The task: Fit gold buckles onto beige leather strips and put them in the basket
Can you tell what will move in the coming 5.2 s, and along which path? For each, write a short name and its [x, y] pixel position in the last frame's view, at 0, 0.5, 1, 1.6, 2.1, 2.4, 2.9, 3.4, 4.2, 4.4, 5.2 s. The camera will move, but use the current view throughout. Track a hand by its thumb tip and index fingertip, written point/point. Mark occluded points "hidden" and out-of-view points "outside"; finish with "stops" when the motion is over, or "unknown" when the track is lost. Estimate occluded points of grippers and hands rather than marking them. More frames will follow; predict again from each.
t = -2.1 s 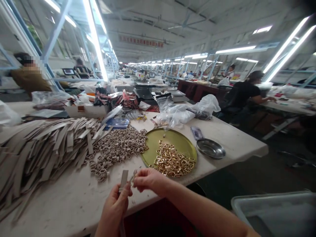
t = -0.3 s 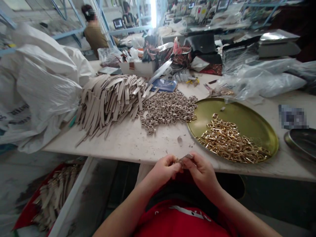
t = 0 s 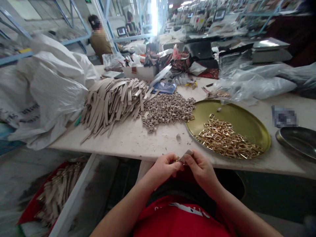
beige leather strip: [186, 156] [195, 173] [163, 132] [175, 140] [210, 158] [207, 157] [177, 144] [171, 148] [176, 187] [176, 188] [156, 132]
gold buckle: [178, 160] [179, 166] hidden hidden [183, 160] [187, 160] [185, 151] [186, 154] [193, 173] [190, 173] [175, 142]
small beige leather loop: [178, 138] [178, 138] [177, 137] [180, 143] [185, 155] [190, 157] [181, 154] [177, 155] [181, 179] [180, 179] [166, 144]
left hand: [183, 165]/[181, 168] [186, 171]/[182, 175] [168, 144]/[170, 148] [174, 148]/[175, 154] [181, 157]/[178, 150] [182, 157]/[177, 153] [182, 157]/[181, 158] [180, 161]/[183, 158] [184, 175]/[182, 184] [184, 177]/[181, 186] [170, 145]/[167, 152]
right hand: [185, 155]/[186, 163] [184, 162]/[186, 166] [179, 136]/[176, 135] [181, 141]/[177, 138] [185, 157]/[182, 152] [193, 151]/[186, 157] [182, 151]/[186, 157] [181, 155]/[181, 156] [183, 172]/[183, 175] [182, 172]/[183, 174] [168, 141]/[165, 143]

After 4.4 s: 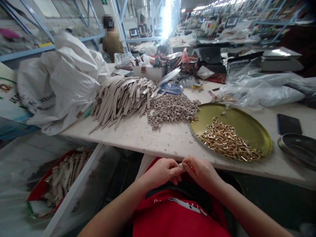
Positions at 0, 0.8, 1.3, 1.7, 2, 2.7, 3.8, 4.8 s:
beige leather strip: [179, 167] [167, 131] [158, 133] [158, 135] [161, 138] stops
gold buckle: [190, 166] [179, 139] [177, 137] hidden hidden hidden [179, 137] [179, 137]
small beige leather loop: [182, 167] [172, 144] [169, 136] [169, 138] [174, 137] stops
beige leather strip: hidden hidden hidden hidden [137, 113] [153, 165] [154, 153] [161, 139]
small beige leather loop: hidden hidden hidden hidden hidden hidden [175, 119] [170, 129]
left hand: [185, 169]/[181, 177] [174, 140]/[170, 146] [145, 107]/[146, 106] [139, 110]/[140, 112] [132, 119]/[133, 118] [166, 150]/[167, 152] [159, 143]/[162, 139] [161, 137]/[164, 141]
right hand: [183, 165]/[183, 168] [172, 136]/[168, 139] [172, 135]/[170, 135] [172, 136]/[170, 136] [171, 137]/[170, 137] [169, 134]/[168, 137] [174, 123]/[174, 119] [168, 127]/[172, 132]

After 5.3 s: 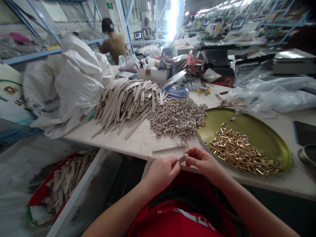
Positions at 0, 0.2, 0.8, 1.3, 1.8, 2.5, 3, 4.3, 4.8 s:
beige leather strip: [181, 160] [184, 167] [184, 155] [179, 152] [180, 160] [184, 166] [188, 160] [181, 155] [179, 150]
small beige leather loop: [185, 156] [187, 165] hidden hidden hidden hidden hidden hidden hidden
gold buckle: hidden hidden [212, 141] [196, 145] [189, 162] [183, 166] [182, 161] hidden hidden
left hand: [180, 163]/[179, 172] [186, 172]/[189, 177] [181, 155]/[183, 161] [186, 149]/[185, 155] [186, 165]/[183, 167] [184, 169]/[185, 175] [184, 165]/[183, 171] [181, 157]/[181, 162] [179, 152]/[178, 157]
right hand: [184, 160]/[185, 157] [189, 167]/[187, 163] [215, 141]/[218, 144] [204, 147]/[199, 148] [186, 174]/[181, 159] [186, 167]/[185, 166] [187, 161]/[187, 165] [191, 137]/[191, 139] [193, 137]/[192, 138]

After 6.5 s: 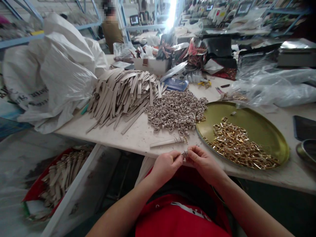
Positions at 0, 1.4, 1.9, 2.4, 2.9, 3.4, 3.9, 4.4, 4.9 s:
beige leather strip: [183, 157] [186, 178] [180, 172] [181, 176] [186, 190] [185, 185] [185, 186] [188, 193] [183, 170]
small beige leather loop: hidden [187, 177] [183, 170] [182, 175] hidden hidden hidden hidden hidden
gold buckle: hidden [195, 173] [193, 164] [197, 169] [197, 187] [200, 181] [200, 182] [201, 192] hidden
small beige leather loop: [186, 155] [190, 176] [187, 170] [185, 173] [188, 188] [187, 182] [188, 184] [189, 191] hidden
left hand: [182, 157]/[184, 165] [190, 179]/[183, 179] [186, 176]/[182, 174] [187, 179]/[186, 178] [191, 194]/[192, 189] [188, 189]/[183, 196] [191, 188]/[182, 196] [191, 196]/[190, 205] [184, 171]/[181, 175]
right hand: [187, 152]/[187, 153] [192, 176]/[190, 179] [189, 168]/[191, 173] [188, 171]/[189, 165] [191, 188]/[191, 189] [191, 180]/[192, 181] [192, 182]/[194, 185] [196, 195]/[196, 195] [188, 169]/[183, 167]

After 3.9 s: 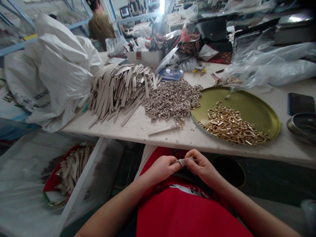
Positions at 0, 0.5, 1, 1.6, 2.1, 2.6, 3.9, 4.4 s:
beige leather strip: [178, 162] [181, 166] [177, 150] [162, 133] stops
gold buckle: [193, 159] [193, 166] hidden hidden [182, 130] stops
small beige leather loop: [182, 162] [183, 166] hidden hidden [178, 130] stops
beige leather strip: [131, 114] [131, 114] [131, 114] [134, 105] [163, 142] [160, 149] [171, 133] [169, 158]
small beige leather loop: hidden hidden hidden hidden hidden [182, 117] [181, 128] [187, 140]
left hand: [184, 163]/[177, 172] [184, 170]/[183, 177] [178, 151]/[176, 155] [132, 112]/[130, 113] [164, 142]/[160, 143] [164, 146]/[163, 149] [170, 137]/[173, 142] [177, 150]/[178, 155]
right hand: [185, 158]/[187, 161] [188, 168]/[188, 169] [181, 149]/[178, 148] [172, 131]/[170, 124] [182, 120]/[180, 120] [182, 118]/[183, 119] [181, 125]/[180, 130] [187, 136]/[181, 138]

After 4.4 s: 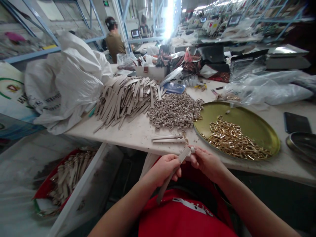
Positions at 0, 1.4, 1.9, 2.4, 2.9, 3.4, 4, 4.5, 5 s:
beige leather strip: [175, 168] [187, 143] [183, 139] [179, 144] [180, 154] [186, 151] [183, 145] [192, 160] [185, 156]
gold buckle: hidden hidden [210, 124] [183, 148] [190, 151] [179, 157] [180, 155] [181, 161] hidden
left hand: [183, 160]/[184, 165] [188, 152]/[186, 159] [184, 147]/[182, 153] [181, 150]/[180, 154] [180, 158]/[181, 164] [181, 161]/[182, 161] [181, 153]/[180, 161] [187, 163]/[182, 172] [186, 162]/[186, 157]
right hand: [193, 147]/[186, 149] [188, 145]/[190, 153] [209, 124]/[211, 125] [182, 155]/[183, 160] [191, 152]/[189, 151] [183, 155]/[184, 157] [183, 148]/[184, 155] [187, 164]/[188, 166] [183, 160]/[181, 164]

